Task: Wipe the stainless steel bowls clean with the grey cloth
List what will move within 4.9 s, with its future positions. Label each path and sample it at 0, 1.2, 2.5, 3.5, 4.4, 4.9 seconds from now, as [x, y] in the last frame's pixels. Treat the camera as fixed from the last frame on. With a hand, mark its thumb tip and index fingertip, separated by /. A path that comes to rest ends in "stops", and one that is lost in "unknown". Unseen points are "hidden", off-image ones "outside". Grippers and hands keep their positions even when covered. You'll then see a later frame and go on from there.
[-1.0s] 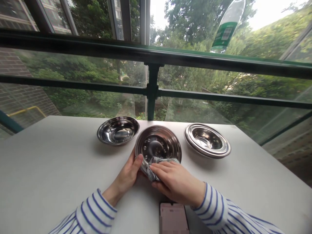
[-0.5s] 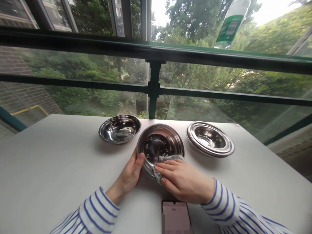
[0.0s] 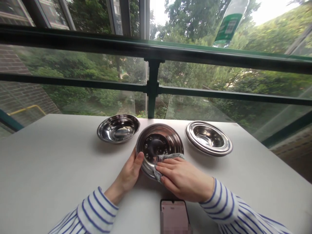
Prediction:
grey cloth: [165, 165] [160, 159] [162, 166] [147, 167] [148, 170] [150, 170]
left hand: [142, 152]/[145, 140] [144, 152]/[147, 140] [141, 152]/[143, 139] [140, 151]/[140, 137] [137, 148]/[139, 137] [136, 148]/[142, 141]
right hand: [160, 180]/[152, 171] [157, 173]/[150, 158] [161, 190]/[147, 173] [151, 185]/[144, 166] [155, 189]/[147, 171] [156, 190]/[147, 173]

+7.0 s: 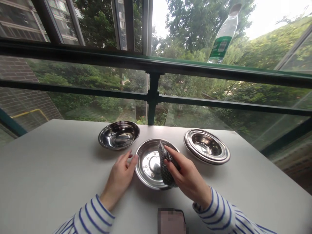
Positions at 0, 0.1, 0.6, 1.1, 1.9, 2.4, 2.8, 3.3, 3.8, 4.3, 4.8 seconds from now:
grey cloth: [166, 164] [166, 164] [161, 152] [165, 147] [165, 148] [172, 148] [171, 148] [182, 147] [175, 142] [167, 154] [169, 159]
left hand: [138, 156]/[135, 150] [136, 156]/[134, 151] [161, 145]/[163, 138] [155, 132]/[154, 128] [165, 143]/[161, 130] [172, 154]/[170, 142] [168, 146]/[169, 143] [169, 145]/[171, 145] [167, 142]/[168, 142] [167, 147]/[161, 130] [164, 141]/[165, 138]
right hand: [167, 162]/[164, 147] [167, 163]/[163, 147] [161, 173]/[165, 142] [178, 148]/[179, 134] [176, 153]/[174, 139] [187, 142]/[181, 136] [188, 143]/[182, 136] [203, 140]/[197, 138] [195, 137]/[192, 131] [173, 171]/[173, 137] [171, 168]/[167, 146]

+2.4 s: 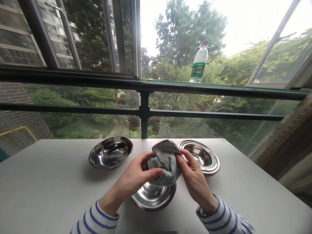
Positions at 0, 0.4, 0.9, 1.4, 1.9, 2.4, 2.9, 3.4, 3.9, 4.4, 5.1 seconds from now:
grey cloth: [164, 163] [163, 163] [174, 161] [166, 156] [160, 169] [162, 176] [163, 164] [162, 177] [164, 162] [153, 163] [160, 166]
left hand: [164, 169]/[162, 157] [160, 161]/[161, 158] [161, 160]/[164, 160] [159, 157]/[160, 157] [159, 163]/[152, 145] [156, 157]/[157, 153] [163, 170]/[158, 148] [160, 170]/[163, 176] [155, 153]/[161, 155] [151, 152]/[164, 156] [137, 178]/[139, 180]
right hand: [178, 156]/[172, 150] [179, 156]/[174, 149] [191, 153]/[186, 151] [184, 150]/[182, 143] [167, 187]/[165, 151] [164, 185]/[159, 162] [170, 178]/[161, 160] [168, 188]/[164, 159] [168, 175]/[163, 157] [163, 182]/[152, 166] [167, 179]/[157, 167]

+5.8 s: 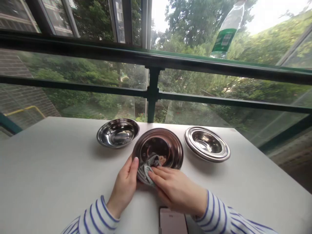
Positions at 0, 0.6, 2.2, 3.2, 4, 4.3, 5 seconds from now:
grey cloth: [149, 170] [160, 168] [159, 172] [146, 175] [146, 173] [159, 173] [153, 171]
left hand: [139, 158]/[140, 149] [139, 158]/[141, 149] [140, 156]/[143, 150] [139, 156]/[143, 151] [137, 155]/[141, 149] [137, 155]/[141, 150] [136, 153]/[140, 150]
right hand: [159, 189]/[148, 174] [164, 187]/[153, 176] [163, 191]/[155, 185] [157, 200]/[146, 182] [157, 199]/[145, 180] [166, 198]/[153, 184] [159, 193]/[147, 181]

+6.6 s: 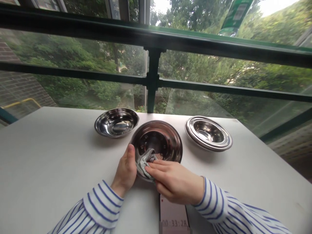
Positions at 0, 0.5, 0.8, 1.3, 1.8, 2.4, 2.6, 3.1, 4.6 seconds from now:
stainless steel bowl: [156, 151] [157, 151] [157, 151] [156, 153] [156, 154] [162, 160] [161, 161] [161, 159] [164, 163]
grey cloth: [146, 163] [147, 163] [158, 161] [160, 161] [157, 165] [157, 136] [159, 138] [145, 157] [148, 162]
left hand: [131, 145]/[141, 140] [132, 145]/[142, 139] [131, 143]/[142, 138] [131, 139]/[142, 136] [131, 139]/[141, 138] [140, 141]/[149, 144] [140, 142]/[149, 144] [139, 141]/[148, 144] [140, 148]/[145, 157]
right hand: [159, 183]/[148, 175] [159, 183]/[147, 173] [166, 179]/[159, 176] [167, 177]/[162, 178] [167, 180]/[161, 181] [162, 153]/[156, 147] [163, 154]/[159, 150] [153, 171]/[144, 169] [157, 174]/[153, 178]

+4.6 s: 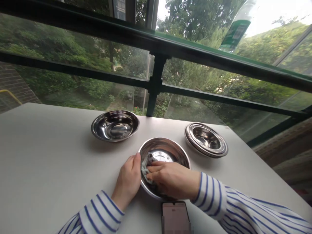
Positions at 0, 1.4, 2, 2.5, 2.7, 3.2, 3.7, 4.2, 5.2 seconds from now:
stainless steel bowl: [164, 169] [164, 168] [163, 167] [162, 168] [162, 160] [160, 163] [161, 165] [163, 169] [158, 173]
grey cloth: [147, 168] [158, 154] [156, 153] [157, 158] [158, 151] [153, 149] [148, 152] [150, 168] [164, 171]
left hand: [140, 153]/[144, 162] [140, 151]/[143, 163] [141, 150]/[143, 162] [140, 152]/[145, 157] [142, 158]/[147, 159] [138, 154]/[141, 163] [139, 155]/[142, 163] [139, 162]/[143, 159] [138, 158]/[137, 168]
right hand: [157, 180]/[152, 184] [157, 166]/[155, 163] [159, 168]/[156, 169] [158, 167]/[156, 167] [156, 160]/[155, 159] [154, 164]/[150, 160] [154, 168]/[149, 164] [158, 178]/[156, 184] [175, 182]/[171, 187]

